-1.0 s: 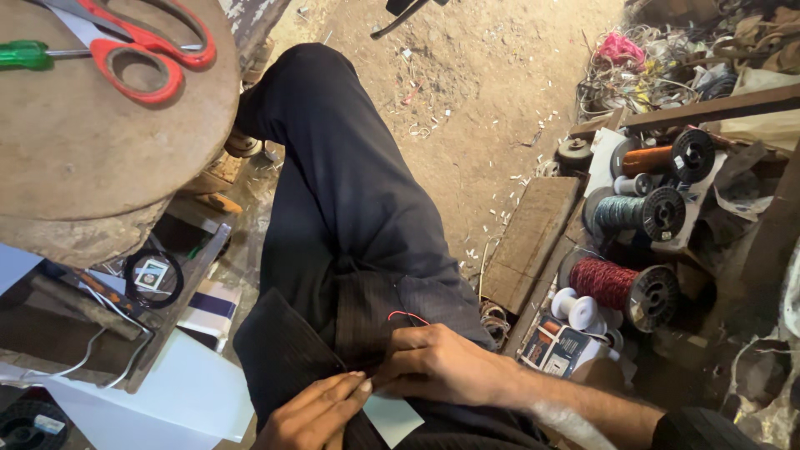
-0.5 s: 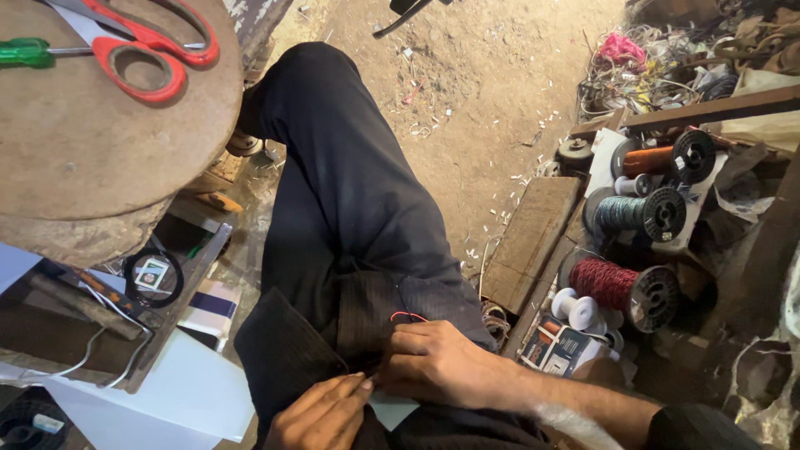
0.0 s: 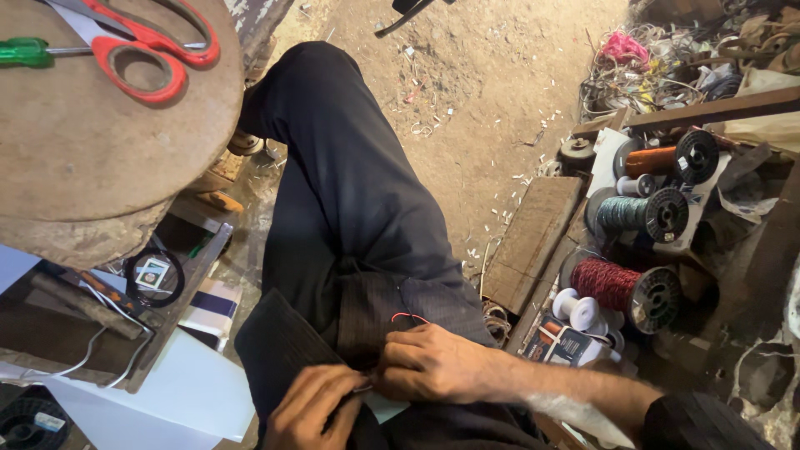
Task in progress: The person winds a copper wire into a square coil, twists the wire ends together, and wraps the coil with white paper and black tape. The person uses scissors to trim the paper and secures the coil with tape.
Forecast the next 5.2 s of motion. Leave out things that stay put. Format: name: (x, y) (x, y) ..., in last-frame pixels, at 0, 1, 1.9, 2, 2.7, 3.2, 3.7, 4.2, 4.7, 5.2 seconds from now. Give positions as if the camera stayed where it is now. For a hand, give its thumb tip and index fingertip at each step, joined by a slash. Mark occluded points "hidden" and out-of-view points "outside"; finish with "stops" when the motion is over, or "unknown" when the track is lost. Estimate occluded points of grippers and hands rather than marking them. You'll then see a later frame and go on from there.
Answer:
small white paper piece: (384, 405) (376, 379) (369, 345) (369, 347) (378, 368) (379, 381) (353, 325) (327, 314) (318, 314) (318, 301)
copper wire coil: hidden hidden hidden hidden hidden hidden hidden (327, 336) (299, 333) (293, 328)
left hand: (357, 396)/(358, 375) (358, 380)/(354, 359) (371, 389)/(361, 368) (370, 387)/(362, 369) (367, 381)/(367, 363) (358, 369)/(370, 347) (322, 316)/(341, 295) (293, 309)/(311, 289) (296, 308)/(262, 292) (302, 305)/(284, 292)
right hand: (394, 392)/(393, 378) (399, 387)/(397, 372) (395, 391)/(388, 377) (396, 392)/(385, 377) (392, 374)/(388, 352) (403, 360)/(387, 354) (375, 303)/(371, 298) (346, 300)/(346, 293) (338, 320)/(333, 303) (336, 319)/(340, 306)

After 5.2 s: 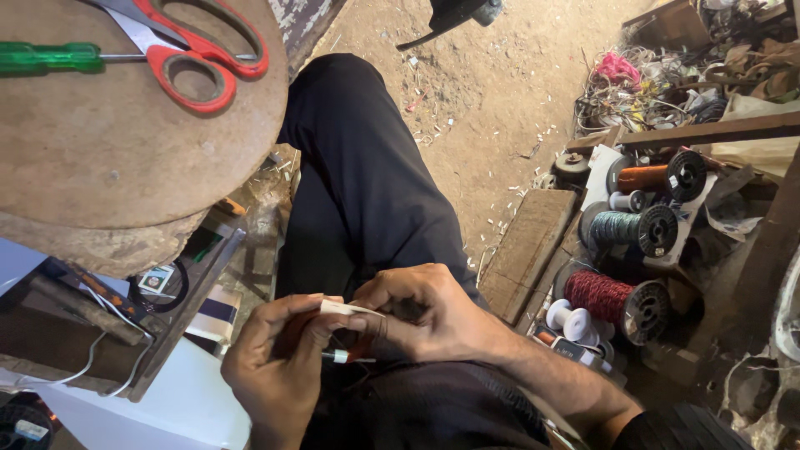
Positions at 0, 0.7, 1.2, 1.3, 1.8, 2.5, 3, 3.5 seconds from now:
small white paper piece: (345, 309) (345, 309) (339, 309) (338, 308) (330, 290) (327, 299) (326, 303) (330, 297)
copper wire coil: (320, 335) (328, 330) (301, 318) (300, 319) (296, 315) stops
left hand: (329, 312)/(312, 298) (328, 308)/(300, 289) (315, 302)/(251, 308) (314, 302)/(250, 308) (311, 299)/(245, 304) (305, 296)/(230, 306) (304, 298)/(236, 313) (306, 301)/(269, 280)
right hand: (363, 327)/(366, 314) (358, 314)/(366, 306) (350, 313)/(349, 298) (351, 315)/(346, 297) (336, 305)/(336, 302) (331, 319)/(337, 299) (322, 320)/(322, 303) (332, 313)/(335, 306)

